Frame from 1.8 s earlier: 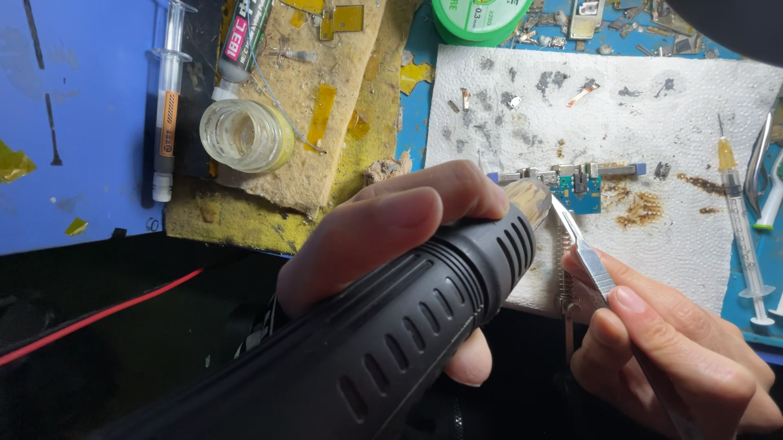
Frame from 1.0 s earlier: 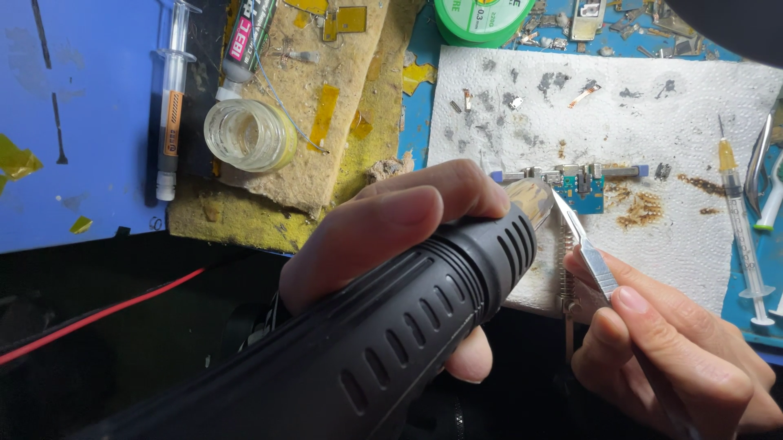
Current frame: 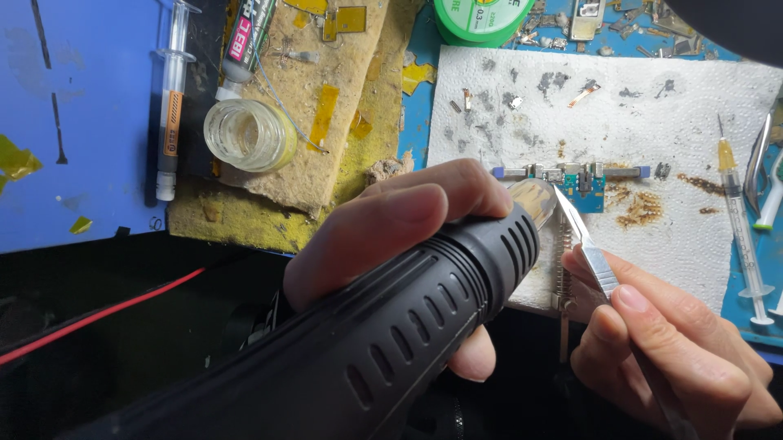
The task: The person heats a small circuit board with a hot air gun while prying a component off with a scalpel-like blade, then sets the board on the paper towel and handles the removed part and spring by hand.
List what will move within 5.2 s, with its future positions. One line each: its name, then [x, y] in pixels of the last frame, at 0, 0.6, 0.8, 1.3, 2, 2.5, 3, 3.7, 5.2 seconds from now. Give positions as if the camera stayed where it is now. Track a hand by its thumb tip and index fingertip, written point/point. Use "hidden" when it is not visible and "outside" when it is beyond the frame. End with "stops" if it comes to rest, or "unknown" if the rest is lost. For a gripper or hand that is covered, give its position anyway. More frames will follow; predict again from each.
left hand: [452, 388]/[409, 181] [434, 403]/[400, 187] [413, 384]/[406, 179] [411, 382]/[404, 181] [403, 368]/[403, 187] [395, 365]/[394, 196] [396, 347]/[391, 200] [390, 385]/[395, 188] [439, 339]/[424, 180]

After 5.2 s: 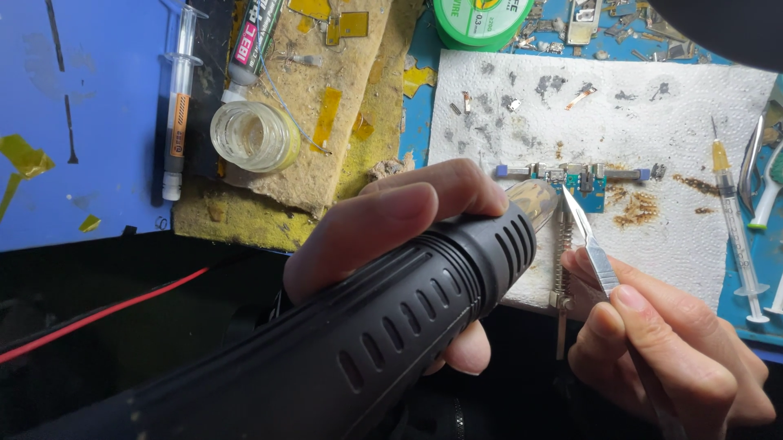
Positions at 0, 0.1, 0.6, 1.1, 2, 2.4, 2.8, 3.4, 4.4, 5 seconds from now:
left hand: [441, 330]/[426, 175] [395, 289]/[423, 169] [431, 352]/[404, 181] [477, 359]/[405, 171] [451, 376]/[407, 172] [450, 369]/[409, 167] [422, 225]/[499, 230] [413, 283]/[430, 226] [406, 250]/[470, 221] [421, 277]/[443, 211]
right hand: [598, 301]/[634, 298] [599, 298]/[635, 296] [603, 292]/[636, 295] [606, 293]/[634, 298] [605, 299]/[635, 301] [606, 296]/[635, 299] [610, 297]/[637, 301] [606, 287]/[621, 276] [593, 291]/[632, 294] [601, 291]/[629, 289]

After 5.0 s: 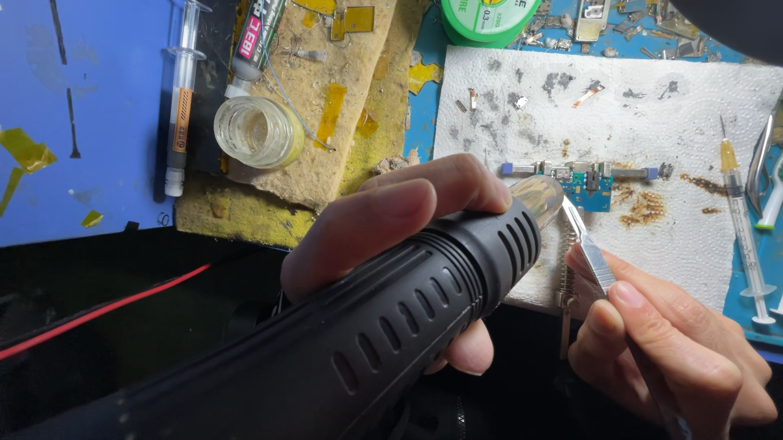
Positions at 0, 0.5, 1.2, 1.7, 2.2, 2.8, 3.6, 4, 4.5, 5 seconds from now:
left hand: [425, 272]/[448, 205] [401, 285]/[438, 209] [445, 350]/[385, 208] [408, 340]/[406, 166] [448, 327]/[402, 212] [415, 176]/[487, 267] [415, 225]/[471, 240] [426, 209]/[485, 252] [431, 172]/[494, 267] [457, 361]/[395, 171]
right hand: [604, 289]/[633, 287] [613, 290]/[625, 271] [608, 290]/[633, 289] [603, 293]/[637, 291] [599, 292]/[636, 292] [606, 285]/[640, 287] [600, 289]/[635, 290] [601, 293]/[621, 278] [600, 284]/[639, 285] [613, 283]/[613, 277]

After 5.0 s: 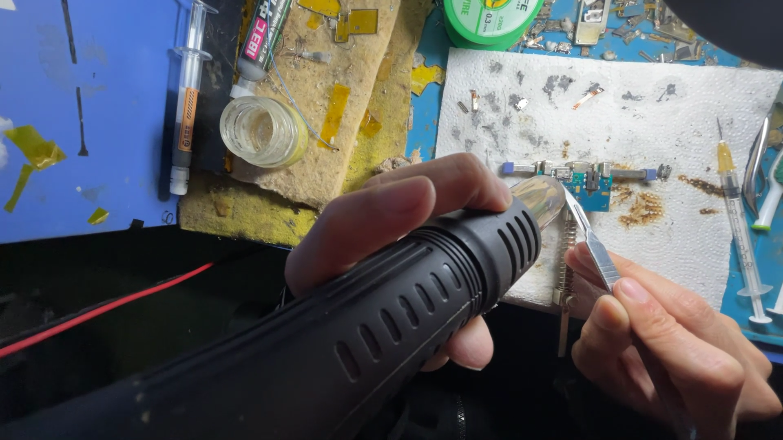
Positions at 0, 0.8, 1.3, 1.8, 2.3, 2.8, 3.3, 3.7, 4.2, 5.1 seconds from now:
left hand: [463, 357]/[404, 168] [425, 170]/[506, 264] [423, 176]/[499, 242] [423, 336]/[406, 161] [415, 190]/[495, 236] [421, 216]/[460, 248] [445, 310]/[431, 161] [440, 170]/[506, 257] [426, 173]/[505, 253] [426, 172]/[514, 246]
right hand: [615, 283]/[615, 277] [607, 289]/[646, 290] [608, 289]/[643, 289] [605, 293]/[632, 294] [591, 286]/[627, 292] [592, 288]/[623, 291] [602, 295]/[631, 300] [615, 295]/[636, 300] [616, 295]/[626, 285] [612, 294]/[613, 281]

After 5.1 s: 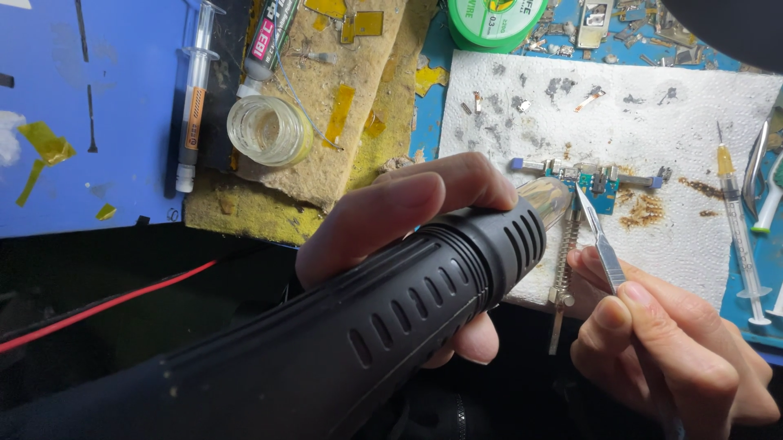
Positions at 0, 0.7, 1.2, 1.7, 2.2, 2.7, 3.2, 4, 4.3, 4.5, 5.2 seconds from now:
black hot air gun: [376, 315] [375, 318] [370, 319] [357, 320] [341, 315] [348, 312] [366, 297] [373, 295] [372, 297] [370, 298] [362, 297]
metal scalpel: [621, 297] [616, 295] [614, 297] [628, 301] [643, 305] [617, 314] [621, 314] [617, 311] [612, 311] [609, 312] [619, 312]
left hand: [429, 170]/[514, 246] [449, 166]/[513, 254] [438, 235]/[481, 237] [443, 245]/[486, 236] [397, 198]/[480, 229] [396, 174]/[489, 234] [415, 155]/[508, 217] [421, 308]/[396, 171] [419, 315]/[406, 162] [417, 318]/[402, 169] [414, 154]/[501, 222]
right hand: [611, 295]/[612, 282] [605, 290]/[637, 297] [595, 290]/[638, 291] [611, 301]/[643, 291] [625, 290]/[637, 272] [601, 305]/[611, 262] [601, 311]/[612, 266] [599, 306]/[610, 266] [597, 299]/[605, 264] [598, 294]/[602, 260] [612, 299]/[612, 267]

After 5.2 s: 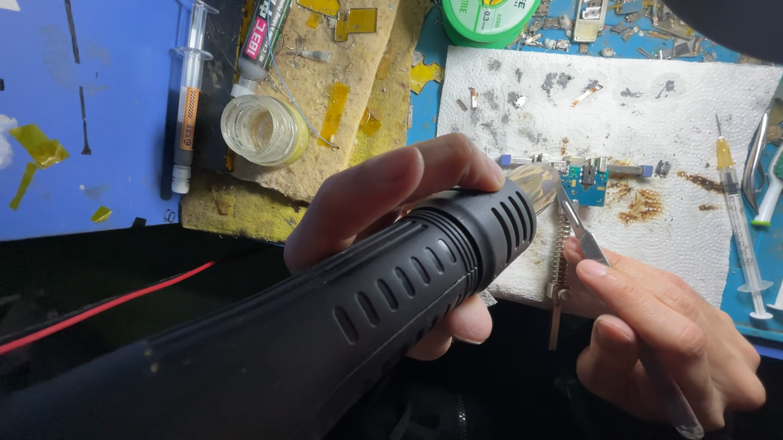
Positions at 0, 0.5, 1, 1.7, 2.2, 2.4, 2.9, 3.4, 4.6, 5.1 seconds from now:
metal scalpel: [620, 308] [629, 307] [631, 305] [650, 306] stops
left hand: [410, 150]/[500, 218] [406, 146]/[492, 222] [409, 145]/[500, 214] [425, 304]/[403, 131] [417, 293]/[393, 153] [420, 293]/[393, 153] [404, 235]/[443, 151] [407, 268]/[385, 167] [412, 283]/[379, 180] [405, 258]/[407, 152]
right hand: [613, 295]/[613, 262] [614, 292]/[616, 253] [616, 290]/[614, 248] [637, 309]/[633, 259] [638, 297]/[633, 252] [635, 300]/[632, 252] [636, 294]/[635, 249] [631, 298]/[630, 251] stops

